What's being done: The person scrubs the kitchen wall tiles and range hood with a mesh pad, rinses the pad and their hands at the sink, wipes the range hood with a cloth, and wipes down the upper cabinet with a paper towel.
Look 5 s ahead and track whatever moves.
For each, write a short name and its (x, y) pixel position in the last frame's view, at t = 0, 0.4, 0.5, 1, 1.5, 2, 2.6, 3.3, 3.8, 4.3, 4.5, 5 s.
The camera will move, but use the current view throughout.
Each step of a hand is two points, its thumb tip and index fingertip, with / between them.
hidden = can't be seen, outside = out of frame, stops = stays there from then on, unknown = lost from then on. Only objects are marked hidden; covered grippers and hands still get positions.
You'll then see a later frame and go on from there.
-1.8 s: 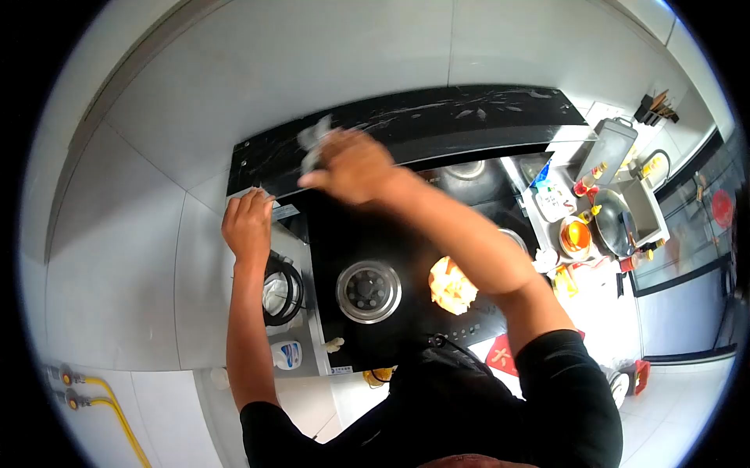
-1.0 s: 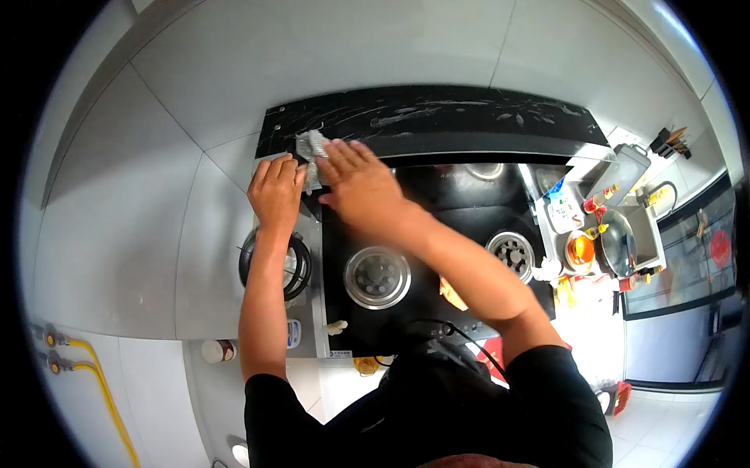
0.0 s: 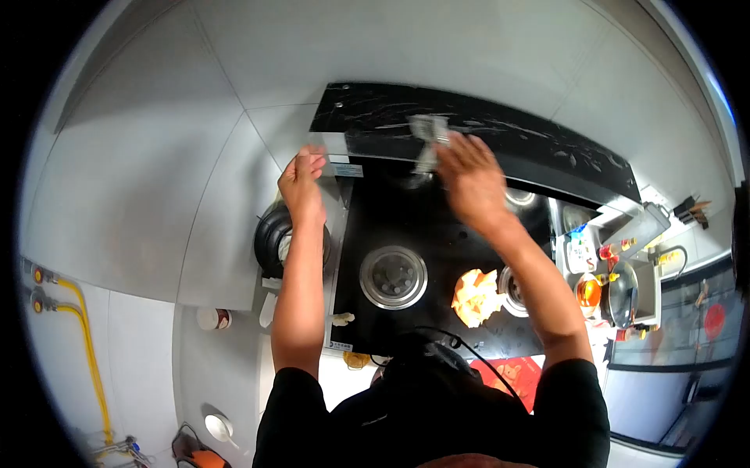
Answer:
silver mesh scrubbing pad: (428, 138) (351, 105) (339, 96) (320, 82) (336, 87) (362, 81) (358, 101) (392, 122) (598, 173) (456, 149) (602, 186) (634, 259)
right hand: (440, 169)/(438, 143) (347, 139)/(361, 102) (330, 129)/(347, 95) (312, 117)/(328, 86) (350, 111)/(361, 91) (368, 103)/(383, 88) (354, 138)/(371, 114) (390, 161)/(411, 130) (575, 185)/(583, 187) (445, 198)/(473, 157) (593, 211)/(606, 191) (643, 266)/(640, 250)

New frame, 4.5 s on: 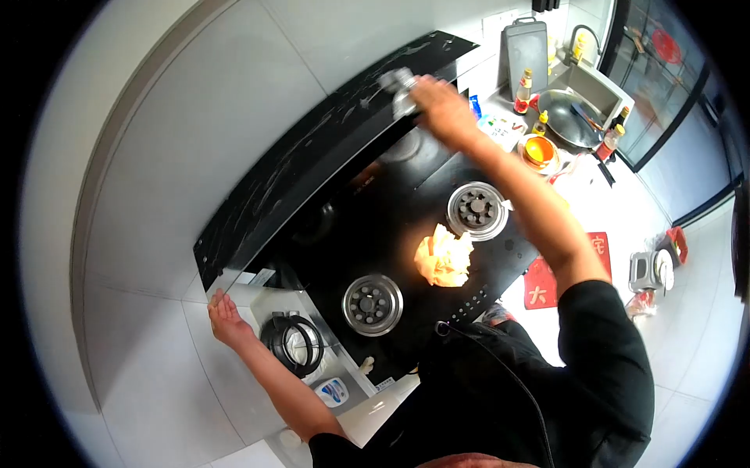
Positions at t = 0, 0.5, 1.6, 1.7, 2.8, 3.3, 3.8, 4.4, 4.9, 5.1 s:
silver mesh scrubbing pad: (401, 90) (513, 97) (650, 232) (656, 233) (678, 141) (656, 109) (620, 96) (571, 63) (560, 49) (559, 50)
left hand: (207, 306)/(214, 294) (212, 313)/(222, 301) (509, 175)/(515, 177) (546, 164)/(551, 170) (667, 122)/(670, 133) (650, 102)/(651, 102) (610, 103)/(607, 100) (567, 60)/(564, 58) (551, 47)/(552, 46) (551, 49)/(552, 48)
right hand: (419, 117)/(410, 89) (527, 92)/(510, 84) (658, 235)/(649, 224) (664, 237)/(656, 226) (687, 142)/(677, 135) (660, 108)/(657, 108) (630, 89)/(627, 88) (576, 33)/(571, 33) (548, 35)/(545, 38) (550, 35)/(544, 34)

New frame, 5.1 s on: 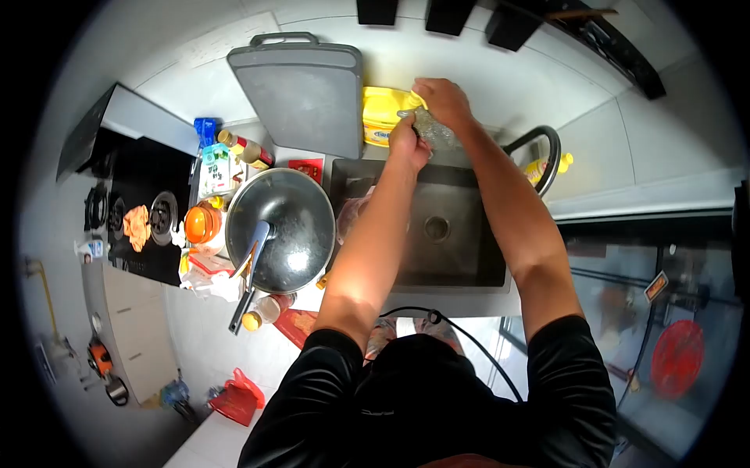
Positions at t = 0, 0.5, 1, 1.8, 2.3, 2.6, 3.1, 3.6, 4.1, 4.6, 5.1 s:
silver mesh scrubbing pad: (432, 129) (440, 202) (466, 223) (465, 239) (465, 248) (463, 241) (463, 234) (463, 228) hidden hidden hidden
dark gooseneck faucet: (541, 136) (536, 149) (523, 157) (550, 159) stops
left hand: (409, 114)/(417, 113) (428, 193)/(430, 183) (454, 203)/(462, 202) (452, 218)/(461, 225) (462, 235)/(465, 241) (453, 229)/(461, 236) (450, 221)/(456, 233) (456, 221)/(458, 231) (450, 222)/(456, 231) (451, 230)/(454, 240) (462, 232)/(459, 229)
right hand: (416, 86)/(418, 79) (521, 207)/(526, 194) (530, 191)/(534, 182) (461, 228)/(452, 226) (471, 231)/(465, 239) (472, 231)/(468, 234) (460, 228)/(458, 231) (471, 216)/(466, 219) (458, 225)/(453, 226) (460, 225)/(457, 225) (451, 230)/(449, 233)

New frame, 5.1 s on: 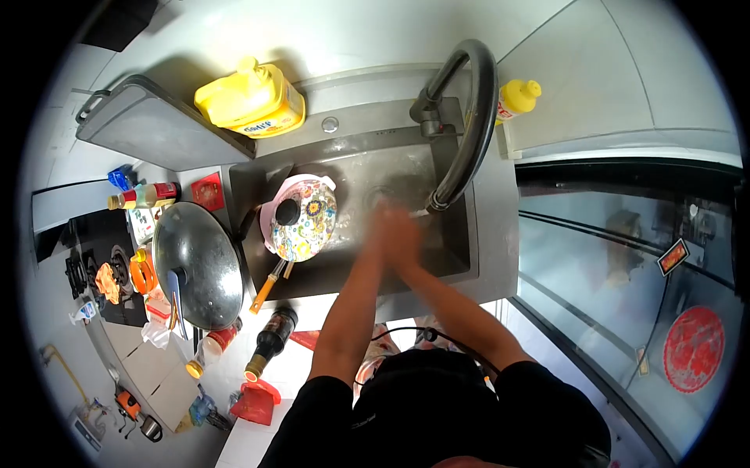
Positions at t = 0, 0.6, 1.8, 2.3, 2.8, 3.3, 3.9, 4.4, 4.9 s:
silver mesh scrubbing pad: hidden hidden hidden (400, 205) (387, 215) (392, 224) (406, 222) (398, 218) (389, 215)
left hand: (403, 211)/(402, 205) (371, 198)/(381, 205) (395, 198)/(402, 203) (390, 200)/(400, 198) (369, 205)/(382, 199) (379, 208)/(396, 204) (395, 208)/(405, 207) (377, 200)/(408, 201) (380, 204)/(397, 202)
right hand: (388, 212)/(389, 214) (393, 212)/(393, 207) (393, 208)/(397, 211) (401, 194)/(399, 193) (403, 207)/(396, 199) (400, 232)/(398, 226) (410, 214)/(408, 216) (388, 210)/(389, 209) (393, 195)/(387, 195)

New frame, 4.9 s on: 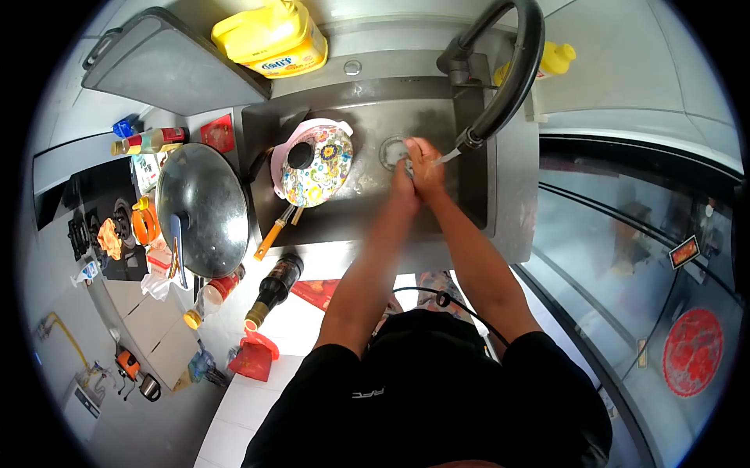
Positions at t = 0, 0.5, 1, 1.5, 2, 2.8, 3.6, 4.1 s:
silver mesh scrubbing pad: (408, 164) (419, 170) hidden hidden hidden (423, 163) (409, 150) (411, 175)
dark gooseneck faucet: (524, 47) (524, 47) (524, 47) (524, 47) (524, 47) (524, 47) (496, 48) (486, 42)
left hand: (399, 152)/(416, 153) (404, 151)/(419, 160) (411, 151)/(419, 161) (411, 158)/(420, 163) (414, 161)/(420, 162) (409, 154)/(416, 156) (412, 139)/(418, 159) (363, 164)/(409, 154)
right hand: (414, 142)/(408, 143) (419, 153)/(422, 167) (418, 163)/(421, 176) (421, 160)/(421, 174) (427, 152)/(429, 167) (439, 147)/(433, 156) (493, 103)/(493, 90) (465, 133)/(465, 115)

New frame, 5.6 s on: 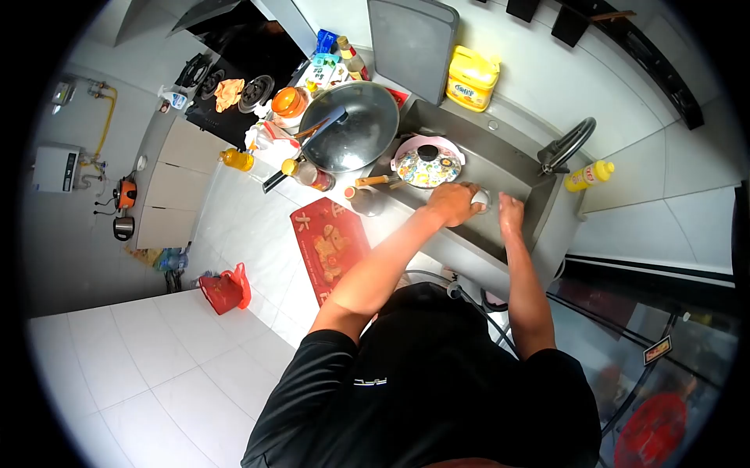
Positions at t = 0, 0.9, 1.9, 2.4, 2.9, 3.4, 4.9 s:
silver mesh scrubbing pad: (480, 199) (502, 205) (442, 165) (244, 122) (205, 112) (211, 114) (194, 87)
left hand: (484, 206)/(477, 186) (487, 230)/(483, 212) (244, 309)/(244, 306) (210, 269)/(212, 266) (199, 269)/(203, 270) (168, 187)/(171, 185) (161, 93)/(160, 89)
right hand: (502, 192)/(500, 207) (503, 192)/(501, 198) (438, 162)/(445, 148) (238, 122)/(248, 112) (202, 112)/(208, 110) (208, 110)/(214, 107) (193, 86)/(197, 84)

